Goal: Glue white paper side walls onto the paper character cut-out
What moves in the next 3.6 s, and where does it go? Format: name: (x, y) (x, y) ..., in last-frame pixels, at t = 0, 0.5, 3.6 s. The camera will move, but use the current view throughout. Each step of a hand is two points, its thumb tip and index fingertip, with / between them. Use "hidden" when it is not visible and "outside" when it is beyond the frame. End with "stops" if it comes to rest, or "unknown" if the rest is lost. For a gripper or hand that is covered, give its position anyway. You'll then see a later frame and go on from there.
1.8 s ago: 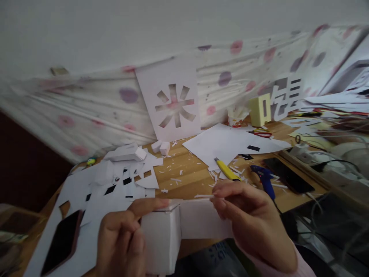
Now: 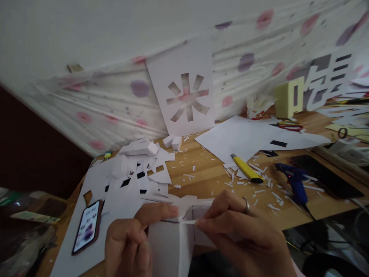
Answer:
thin white paper strip: (190, 222) (192, 227) (200, 224)
right hand: (205, 222)/(203, 234) (205, 226)/(208, 244) (216, 224)/(210, 225)

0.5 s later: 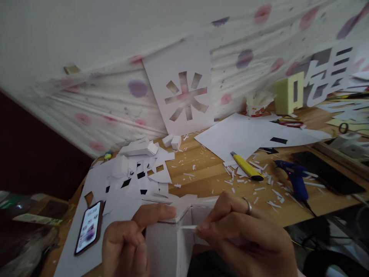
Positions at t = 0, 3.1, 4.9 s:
white paper character with side walls: (176, 235) hidden (188, 237)
thin white paper strip: (190, 227) (199, 224) hidden
right hand: (203, 226)/(206, 244) (215, 224)/(209, 224) unknown

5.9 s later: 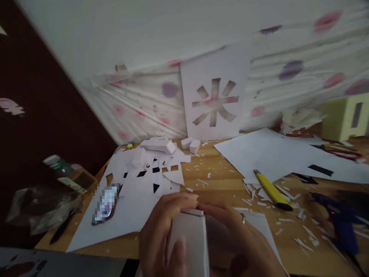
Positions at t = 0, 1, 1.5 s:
white paper character with side walls: (199, 239) (199, 239) (195, 230)
left hand: (182, 240)/(191, 209) (187, 244)/(191, 212) (200, 264)/(186, 208)
right hand: (197, 255)/(196, 208) (198, 257)/(179, 210) (198, 241)/(182, 202)

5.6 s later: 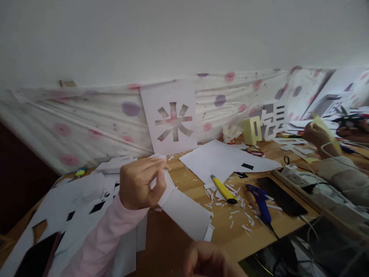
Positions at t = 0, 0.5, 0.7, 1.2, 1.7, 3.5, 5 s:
white paper character with side walls: (182, 208) (176, 195) (177, 197) (178, 197) (165, 179) (167, 178) (171, 175)
left hand: (162, 173)/(170, 172) (158, 155)/(166, 159) (160, 163)/(170, 166) (167, 167)/(175, 169) (157, 157)/(166, 159) unknown

